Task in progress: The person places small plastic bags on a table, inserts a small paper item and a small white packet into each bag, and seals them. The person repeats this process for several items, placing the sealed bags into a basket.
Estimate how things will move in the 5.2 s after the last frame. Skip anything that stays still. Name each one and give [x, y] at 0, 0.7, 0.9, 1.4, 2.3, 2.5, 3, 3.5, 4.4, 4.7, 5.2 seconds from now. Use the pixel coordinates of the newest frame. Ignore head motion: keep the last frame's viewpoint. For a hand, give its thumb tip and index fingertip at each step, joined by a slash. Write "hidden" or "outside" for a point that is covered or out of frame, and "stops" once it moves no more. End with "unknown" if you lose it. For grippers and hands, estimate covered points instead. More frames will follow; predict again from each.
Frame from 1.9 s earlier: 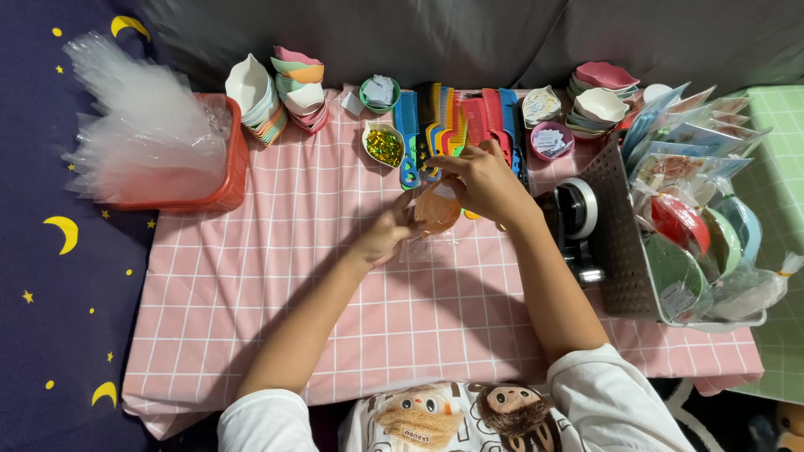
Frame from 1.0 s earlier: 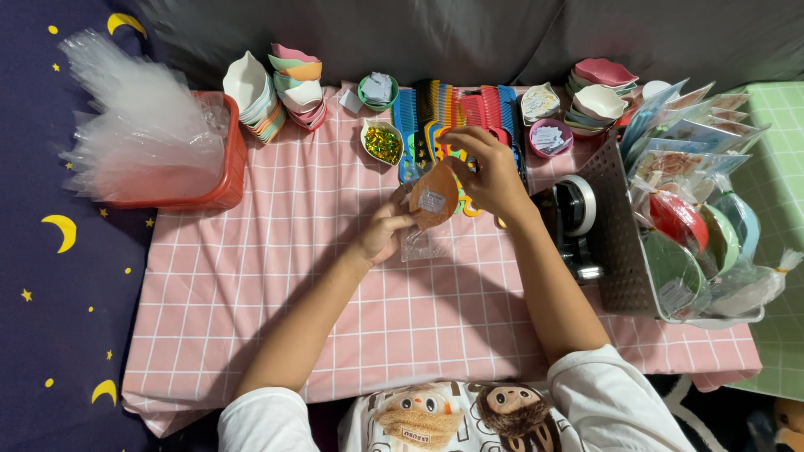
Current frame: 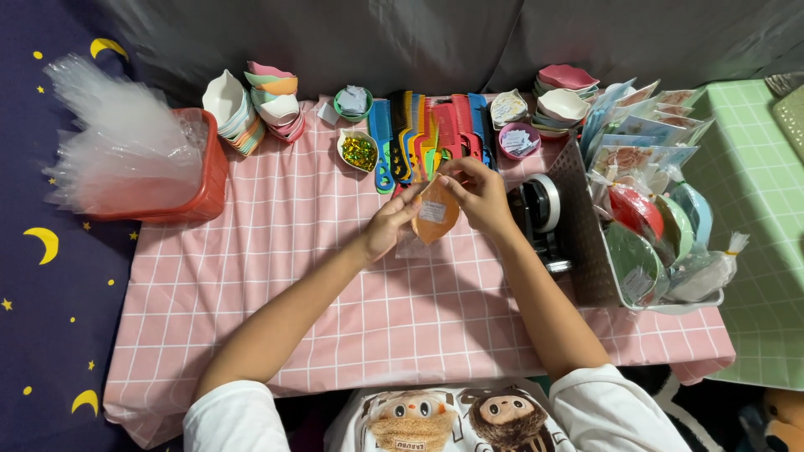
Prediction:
orange leaf-shaped dish in clear bag: [435, 212] [436, 217] [438, 223] [435, 225] [433, 214] [431, 218] [438, 226] [436, 237] [437, 244] [435, 246] [434, 234]
right hand: [436, 177]/[438, 168] [445, 179]/[449, 186] [444, 181]/[445, 190] [445, 184]/[463, 185] [442, 180]/[428, 187] [442, 181]/[427, 185] [451, 189]/[438, 199] [424, 202]/[421, 203] [420, 215]/[427, 220] [418, 218]/[426, 220] [440, 197]/[422, 196]

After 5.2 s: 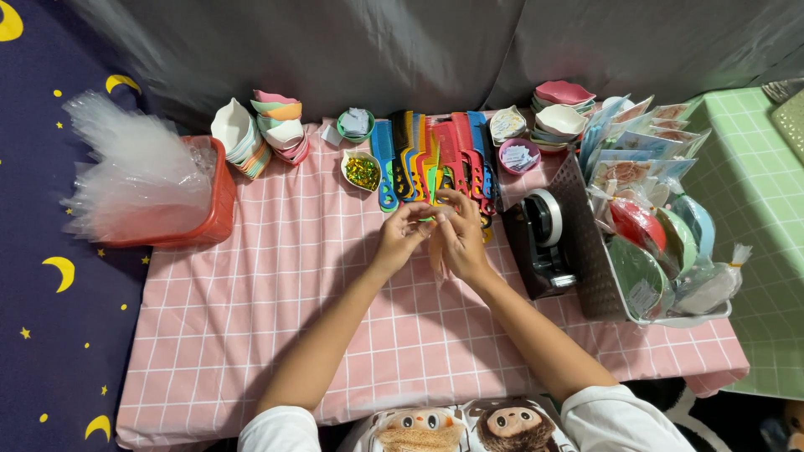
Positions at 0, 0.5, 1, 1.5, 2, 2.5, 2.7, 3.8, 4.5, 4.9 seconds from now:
orange leaf-shaped dish in clear bag: [437, 251] [436, 264] [433, 277] [383, 269] [369, 262] [371, 258] [373, 251] [433, 230] [437, 240] [438, 243]
gold twist tie: hidden hidden hidden hidden hidden hidden [360, 158] [425, 196] [436, 204] [441, 208]
left hand: [434, 219]/[428, 204] [437, 243]/[438, 232] [439, 241]/[441, 238] [384, 233]/[390, 237] [367, 230]/[374, 231] [367, 225]/[375, 226] [367, 219]/[376, 218] [421, 196]/[423, 190] [438, 201]/[435, 195] [442, 203]/[436, 200]
right hand: [442, 215]/[424, 214] [425, 229]/[411, 226] [419, 233]/[403, 235] [420, 191]/[418, 183] [359, 169]/[358, 166] [366, 167]/[367, 169] [363, 164]/[360, 158] [425, 201]/[432, 196] [438, 211]/[439, 207] [443, 212]/[451, 199]

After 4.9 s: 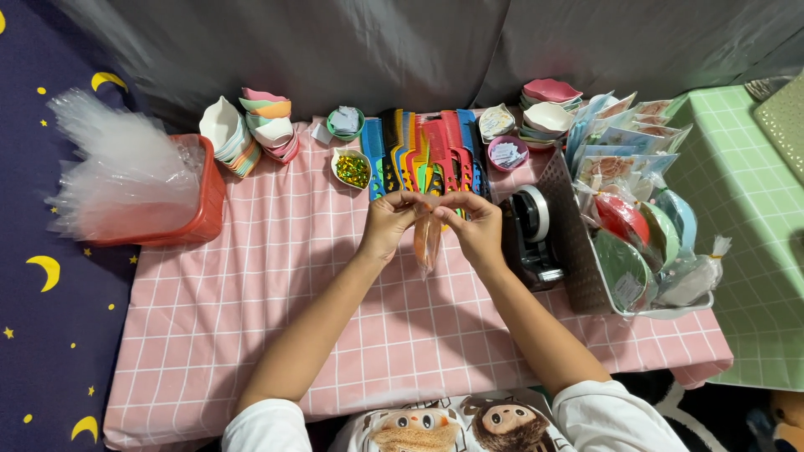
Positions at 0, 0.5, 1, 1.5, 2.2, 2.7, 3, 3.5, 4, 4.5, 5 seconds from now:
orange leaf-shaped dish in clear bag: [427, 241] [419, 249] [424, 234] [429, 234] [441, 226] [438, 226] [426, 246] [431, 259] [432, 250] [444, 239] [438, 252]
gold twist tie: [430, 206] [430, 215] [446, 206] [447, 210] [444, 211] [442, 212] [440, 212] [445, 220] [447, 212] hidden hidden
left hand: [431, 201]/[425, 199] [442, 221]/[431, 210] [442, 203]/[440, 197] [438, 209]/[443, 203] [445, 213]/[448, 211] [439, 207]/[446, 204] [432, 211]/[442, 208] [441, 218]/[446, 210] [440, 217]/[448, 206] [445, 221]/[454, 211] [449, 219]/[452, 208]
right hand: [432, 210]/[439, 197] [425, 227]/[426, 212] [446, 207]/[454, 204] [444, 213]/[449, 208] [449, 211]/[452, 207] [448, 209]/[451, 202] [438, 217]/[443, 208] [443, 220]/[446, 220] [448, 211]/[452, 204] [454, 204]/[453, 199] [448, 208]/[452, 206]

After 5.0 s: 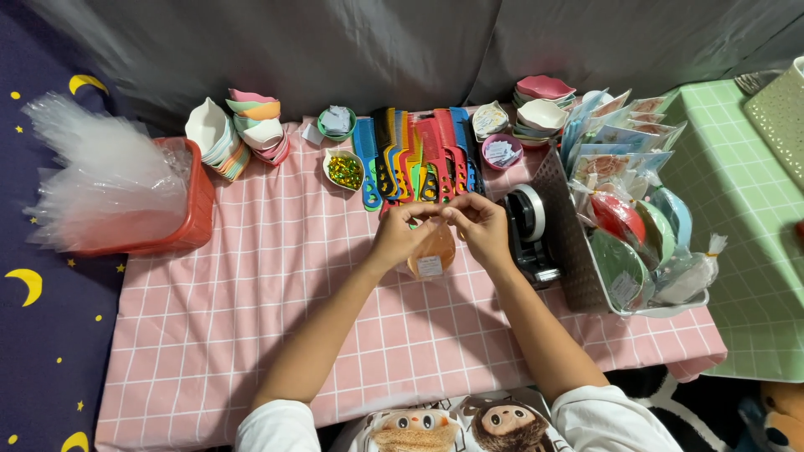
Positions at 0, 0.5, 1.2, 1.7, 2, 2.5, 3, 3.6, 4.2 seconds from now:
orange leaf-shaped dish in clear bag: [432, 252] [441, 259] [443, 242] [424, 236] [426, 233] [428, 234] [423, 234] [427, 233] [442, 228]
gold twist tie: hidden hidden [442, 205] [425, 202] [425, 201] [425, 199] [419, 195] [416, 196] [429, 191]
left hand: [442, 219]/[446, 208] [447, 224]/[453, 212] [436, 208]/[432, 205] [429, 195]/[428, 190] [432, 191]/[431, 184] [426, 191]/[427, 182] [419, 188]/[417, 184] [409, 180]/[409, 180] [411, 181]/[414, 162]
right hand: [442, 208]/[446, 206] [447, 202]/[452, 206] [457, 194]/[449, 188] [435, 211]/[431, 200] [438, 208]/[435, 197] [439, 207]/[436, 199] [433, 212]/[428, 198] [437, 211]/[431, 195] [454, 207]/[448, 193]

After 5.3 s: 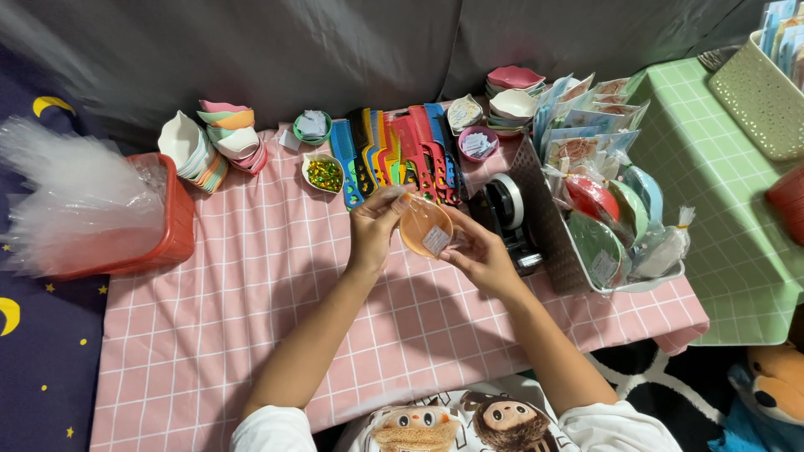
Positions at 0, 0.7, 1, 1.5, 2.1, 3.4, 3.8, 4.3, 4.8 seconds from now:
orange leaf-shaped dish in clear bag: [426, 227] [689, 171] [658, 151] [620, 156] [613, 175] stops
gold twist tie: [407, 197] [709, 125] hidden hidden hidden hidden hidden hidden hidden
pink leaf-shaped dish: [225, 107] [225, 107] [225, 107] [225, 107] [225, 107] [225, 107] [233, 107] [226, 96] [333, 162]
left hand: [411, 193]/[412, 183] [387, 263]/[373, 217] [377, 273]/[368, 230] [375, 270]/[364, 232] [374, 269]/[358, 231] [198, 157]/[201, 155] [227, 105]/[229, 101] [218, 102]/[233, 92] [316, 184]/[329, 192]
right hand: [435, 254]/[442, 205] [681, 198]/[748, 173] [665, 188]/[687, 146] [630, 181]/[640, 152] [622, 176]/[636, 155] [420, 270]/[420, 237] [422, 265]/[421, 234] stops

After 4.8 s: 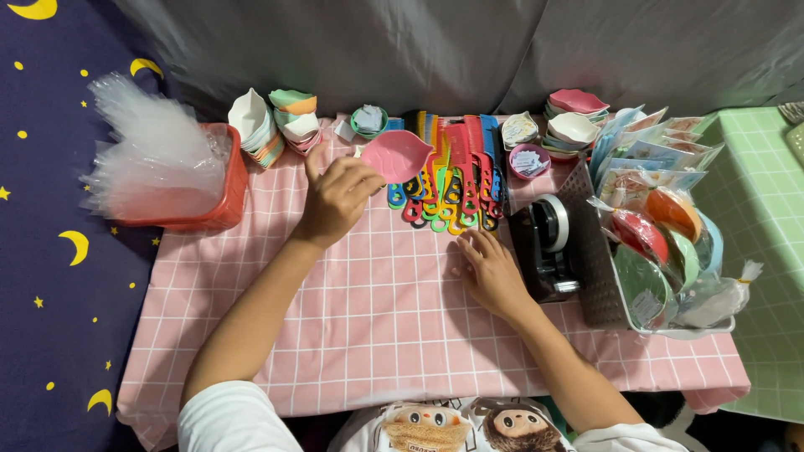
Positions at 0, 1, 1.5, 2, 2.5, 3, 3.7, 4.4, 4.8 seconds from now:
pink leaf-shaped dish: [396, 156] [449, 282] [454, 275] [454, 275] [455, 272] [461, 269] [452, 274] [456, 251] [452, 258]
empty clear plastic bag: hidden hidden hidden [188, 165] [189, 153] [301, 165] [429, 205] [210, 148] [210, 132]
left hand: [371, 175]/[382, 184] [387, 243]/[389, 244] [188, 180]/[179, 169] [208, 156]/[206, 154] [175, 133]/[161, 131] [282, 175]/[287, 148] [422, 206]/[422, 195] [238, 152]/[245, 138] [243, 139]/[233, 141]
right hand: [456, 268]/[456, 238] [451, 267]/[438, 253] [460, 261]/[447, 250] [456, 266]/[446, 248] [458, 266]/[448, 243] [463, 264]/[456, 238] [451, 261]/[444, 256] [455, 235]/[453, 233] [451, 242]/[447, 239]

